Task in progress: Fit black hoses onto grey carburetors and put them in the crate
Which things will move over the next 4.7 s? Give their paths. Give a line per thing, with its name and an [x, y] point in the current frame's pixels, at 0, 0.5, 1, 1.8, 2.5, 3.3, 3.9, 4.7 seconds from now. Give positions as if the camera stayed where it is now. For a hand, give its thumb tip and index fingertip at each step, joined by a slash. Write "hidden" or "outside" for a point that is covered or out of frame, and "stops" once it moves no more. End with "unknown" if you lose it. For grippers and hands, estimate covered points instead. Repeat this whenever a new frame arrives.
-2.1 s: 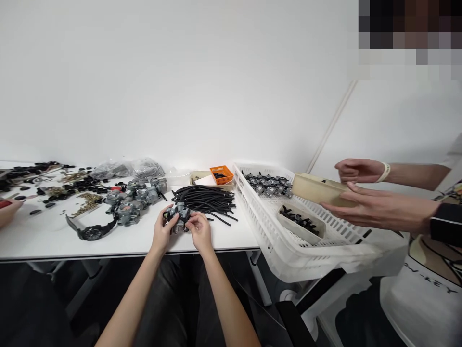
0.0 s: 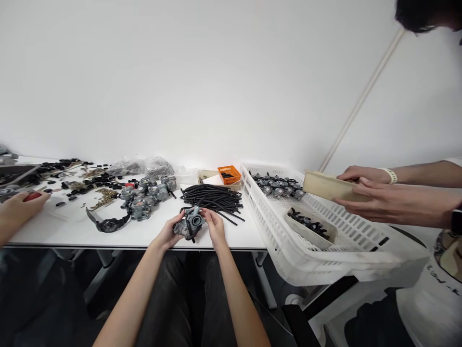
grey carburetor with black hose: [190, 224] [184, 216] [190, 216] [196, 214] [212, 212] [247, 213] stops
left hand: [185, 213]/[193, 212] [178, 207]/[186, 208] [182, 206]/[184, 201] [196, 217]/[195, 209] [200, 226]/[195, 206] [198, 222]/[198, 213] [135, 216]/[131, 214] [142, 213]/[137, 213]
right hand: [206, 213]/[202, 209] [194, 223]/[195, 209] [188, 232]/[193, 209] [203, 215]/[200, 210] [211, 217]/[222, 205] [243, 214]/[253, 207] [242, 217]/[252, 209] [230, 222]/[226, 219]

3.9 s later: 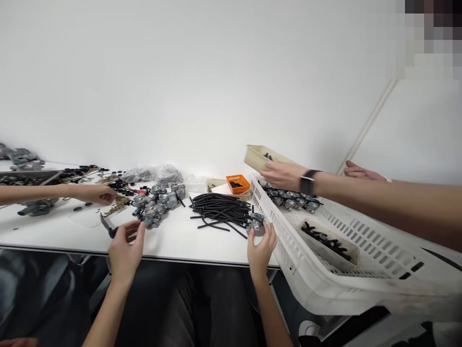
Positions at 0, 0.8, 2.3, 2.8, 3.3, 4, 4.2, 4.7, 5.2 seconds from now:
grey carburetor: [149, 216] [152, 215] [201, 237] [205, 228] stops
left hand: [147, 224]/[142, 222] [152, 220]/[147, 220] [205, 249]/[205, 221] [212, 236]/[206, 221] [212, 229]/[206, 222] stops
right hand: [253, 230]/[263, 222] [240, 235]/[236, 230] [237, 235]/[233, 232] [235, 214]/[231, 210] [232, 218]/[228, 216] [237, 214]/[234, 211] [235, 203]/[231, 201] [213, 213]/[213, 218] [217, 224]/[212, 223]

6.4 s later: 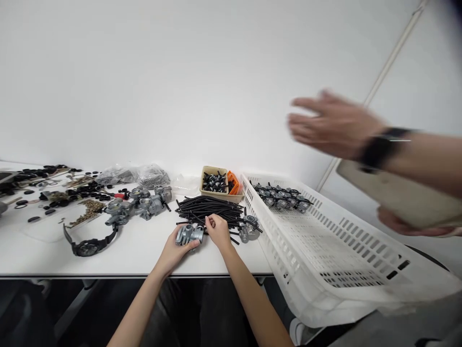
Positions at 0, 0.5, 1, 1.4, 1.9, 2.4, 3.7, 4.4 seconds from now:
small black carburetor fitting: hidden hidden hidden [225, 197] [217, 229] [217, 229] [209, 241] [206, 241]
left hand: [198, 239]/[191, 227] [199, 238]/[191, 227] [199, 238]/[191, 228] [200, 239]/[192, 227] [204, 244]/[197, 227] [206, 249]/[200, 225] [207, 254]/[202, 224] [206, 254]/[202, 225]

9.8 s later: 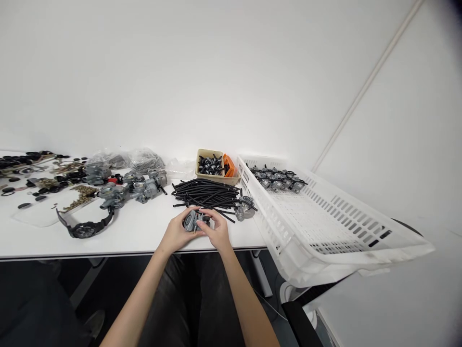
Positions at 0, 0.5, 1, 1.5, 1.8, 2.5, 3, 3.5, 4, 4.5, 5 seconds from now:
small black carburetor fitting: [206, 219] [204, 214] [206, 215] [209, 222] [201, 212] [214, 224] [204, 217] [212, 221] [208, 218] [208, 220] [205, 215]
left hand: [204, 230]/[200, 208] [204, 229]/[198, 208] [204, 229]/[198, 208] [206, 233]/[201, 209] [204, 228]/[197, 208] [206, 234]/[203, 210] [204, 231]/[199, 208] [206, 235]/[203, 211] [205, 232]/[199, 213] [206, 234]/[201, 218] [205, 232]/[199, 217]
right hand: [198, 221]/[200, 212] [200, 222]/[201, 217] [198, 222]/[200, 209] [197, 224]/[200, 218] [201, 221]/[205, 219] [196, 224]/[197, 217] [203, 221]/[203, 215] [196, 225]/[200, 222] [203, 223]/[200, 216] [196, 225]/[198, 220] [200, 223]/[200, 216]

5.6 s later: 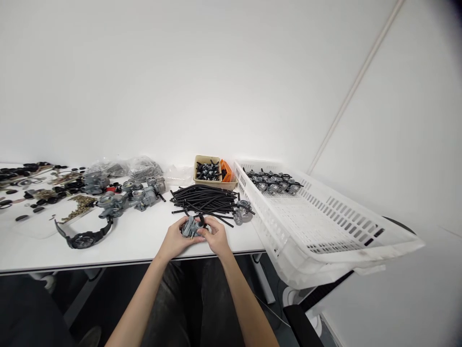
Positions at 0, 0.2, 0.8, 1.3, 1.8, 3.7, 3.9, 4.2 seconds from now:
grey carburetor: [191, 227] [191, 228] [163, 217] [163, 215] [174, 217] [192, 220] [189, 221] [182, 221]
small black carburetor fitting: [202, 222] [203, 222] hidden hidden [162, 201] hidden hidden hidden
black rubber hose: hidden hidden [215, 210] [228, 188] [241, 206] hidden hidden [216, 240]
left hand: [204, 238]/[197, 224] [204, 240]/[198, 225] [150, 212]/[164, 207] [142, 213]/[166, 206] [161, 211]/[171, 204] [181, 216]/[183, 205] [194, 230]/[183, 205] [180, 215]/[178, 206]
right hand: [197, 229]/[197, 221] [197, 230]/[198, 225] [211, 212]/[208, 209] [226, 195]/[226, 195] [229, 206]/[230, 205] unknown

